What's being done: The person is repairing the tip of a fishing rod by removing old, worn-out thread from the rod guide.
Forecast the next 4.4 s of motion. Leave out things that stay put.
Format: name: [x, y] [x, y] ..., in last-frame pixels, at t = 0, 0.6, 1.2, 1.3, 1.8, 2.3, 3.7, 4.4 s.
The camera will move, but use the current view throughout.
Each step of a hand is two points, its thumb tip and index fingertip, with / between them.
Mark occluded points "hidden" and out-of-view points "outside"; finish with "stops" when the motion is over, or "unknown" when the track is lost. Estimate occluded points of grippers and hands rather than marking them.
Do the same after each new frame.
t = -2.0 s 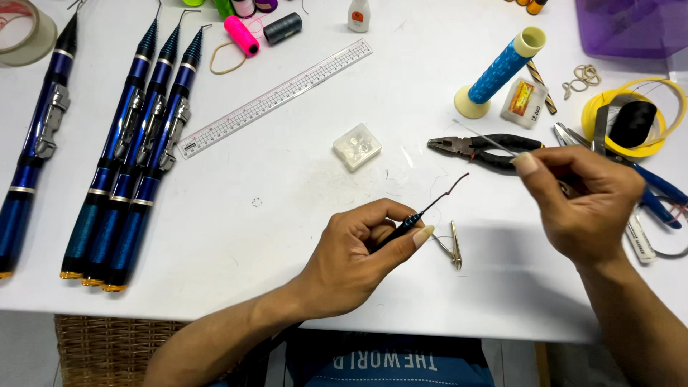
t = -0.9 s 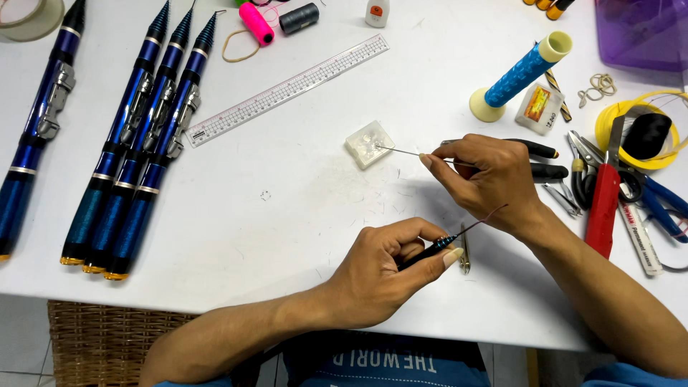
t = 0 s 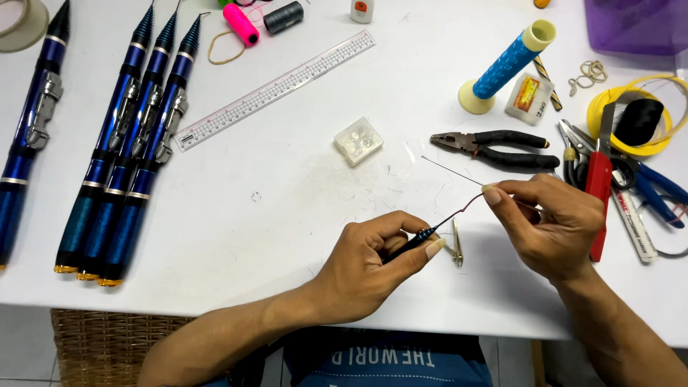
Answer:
long thin metal needle: [473, 181] [484, 189] [551, 187] [564, 200] [557, 220] [528, 272] [488, 276] [482, 274]
left hand: [435, 248]/[439, 249] [437, 245]/[435, 249] [430, 247]/[430, 246] stops
right hand: [490, 187]/[494, 196] [503, 194]/[507, 201] [577, 201]/[581, 201] [593, 217]/[593, 213] [582, 233]/[588, 226] [551, 274]/[555, 269] [506, 279]/[513, 270] [497, 275]/[505, 269]

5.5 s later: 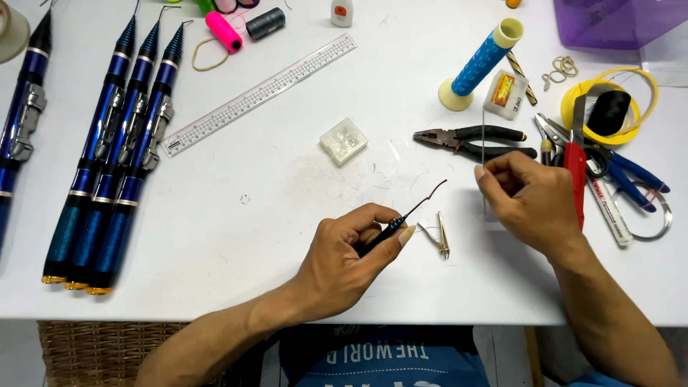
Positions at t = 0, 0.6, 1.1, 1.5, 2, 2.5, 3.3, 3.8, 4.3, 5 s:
right hand: [479, 170]/[486, 175] [486, 172]/[492, 183] [477, 170]/[495, 187] [480, 175]/[500, 205] [419, 235]/[451, 256] [404, 232]/[442, 255] [408, 229]/[440, 252] [405, 231]/[441, 248] [438, 247]/[452, 234] [488, 168]/[510, 171]

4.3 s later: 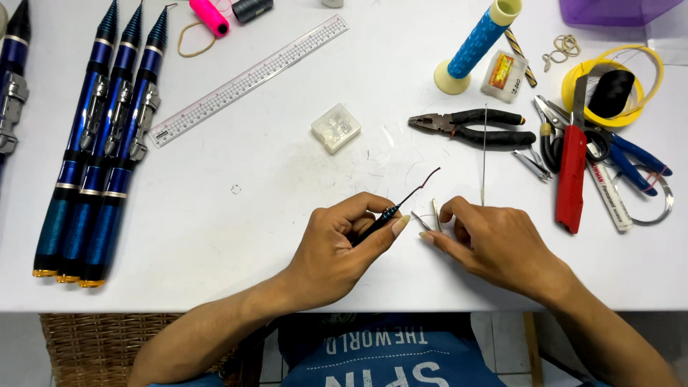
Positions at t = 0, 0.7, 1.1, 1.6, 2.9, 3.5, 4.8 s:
black telescopic fishing rod with red tip cord: [372, 228] [371, 227] [371, 228] [372, 232] [367, 233] [368, 232] [382, 250]
long thin metal needle: [484, 155] [484, 155] [486, 157] [425, 142] [369, 134] [455, 162] [459, 268]
left hand: [397, 225]/[402, 221] [399, 225]/[400, 223] [398, 225]/[398, 224] [400, 228]/[400, 230] [393, 229]/[396, 233] [394, 230]/[392, 225] [408, 260]/[394, 207]
right hand: [432, 232]/[447, 218] [485, 150]/[507, 153] [482, 160]/[495, 174] [438, 140]/[443, 144] [381, 133]/[387, 136] [484, 157]/[490, 165] [502, 293]/[518, 285]

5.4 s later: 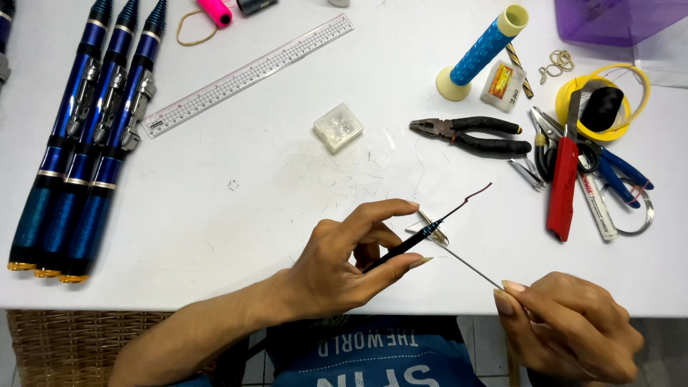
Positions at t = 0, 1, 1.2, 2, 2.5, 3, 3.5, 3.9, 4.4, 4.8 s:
black telescopic fishing rod with red tip cord: [394, 252] [394, 234] [392, 234] [361, 253] [375, 233] [378, 232] stops
long thin metal needle: [473, 269] [488, 153] [485, 154] [488, 160] stops
silver nail clipper: [433, 231] [433, 231] [433, 231] [432, 217] [455, 223] [467, 239] [443, 240] stops
left hand: [419, 263]/[410, 209] [410, 242]/[414, 205] [414, 247]/[413, 203] [401, 215]/[408, 198] [417, 236]/[415, 204] [416, 237]/[423, 226] [415, 238]/[419, 235] [413, 245]/[420, 241] stops
right hand: [500, 288]/[519, 288] [483, 158]/[493, 169] [480, 159]/[492, 171] [432, 230]/[443, 225] [452, 242]/[457, 237] [462, 264]/[513, 215] [432, 261]/[478, 247] [425, 264]/[470, 254] [423, 262]/[473, 257] [425, 260]/[468, 255]

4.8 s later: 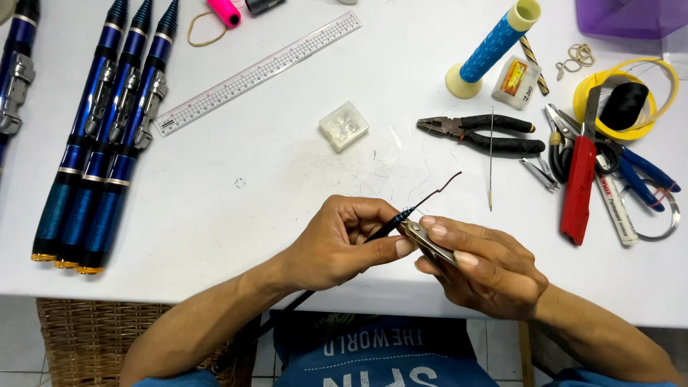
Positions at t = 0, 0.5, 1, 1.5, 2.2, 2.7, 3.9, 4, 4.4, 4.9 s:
black telescopic fishing rod with red tip cord: [377, 233] [376, 234] [378, 234] [370, 230] [368, 232] [366, 231] [458, 237] [449, 243] [451, 249] [456, 264]
silver nail clipper: [431, 243] [430, 242] [446, 241] [422, 214] [434, 223] stops
left hand: [409, 245]/[416, 241] [411, 243]/[416, 241] [413, 241]/[414, 242] [406, 233]/[408, 235] [403, 236]/[410, 230] [405, 235]/[410, 224] [358, 305]/[365, 267] [359, 319]/[361, 272] [356, 324]/[353, 307] [361, 332]/[346, 321]
right hand: [423, 260]/[463, 256] [423, 257]/[460, 253] [442, 261]/[492, 246] [419, 222]/[435, 219] [430, 234]/[407, 214] [433, 233]/[428, 231] [591, 189]/[562, 180] [614, 181]/[584, 172] [641, 170]/[614, 160] [655, 183]/[631, 180]

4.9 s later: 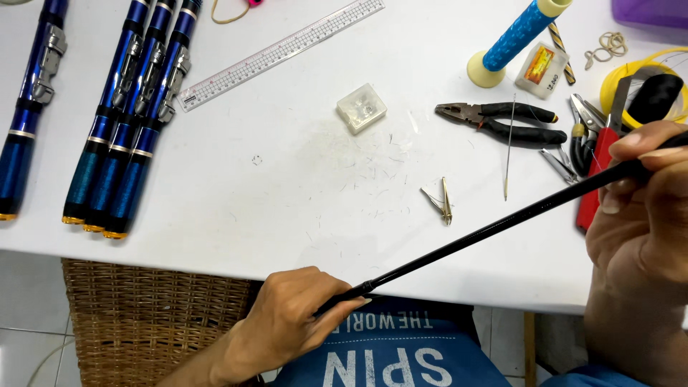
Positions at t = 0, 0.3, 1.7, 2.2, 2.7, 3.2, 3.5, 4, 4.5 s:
black telescopic fishing rod with red tip cord: [462, 243] [464, 244] [495, 239] [495, 233] [490, 232] [413, 223] [405, 223] [398, 231] [396, 231]
left hand: [364, 304]/[350, 293] [360, 297]/[343, 300] [411, 290]/[413, 280] [411, 271]/[421, 285] [410, 268]/[420, 285] [405, 238]/[427, 198] [399, 231]/[428, 200] [413, 234]/[424, 189] [419, 231]/[424, 190]

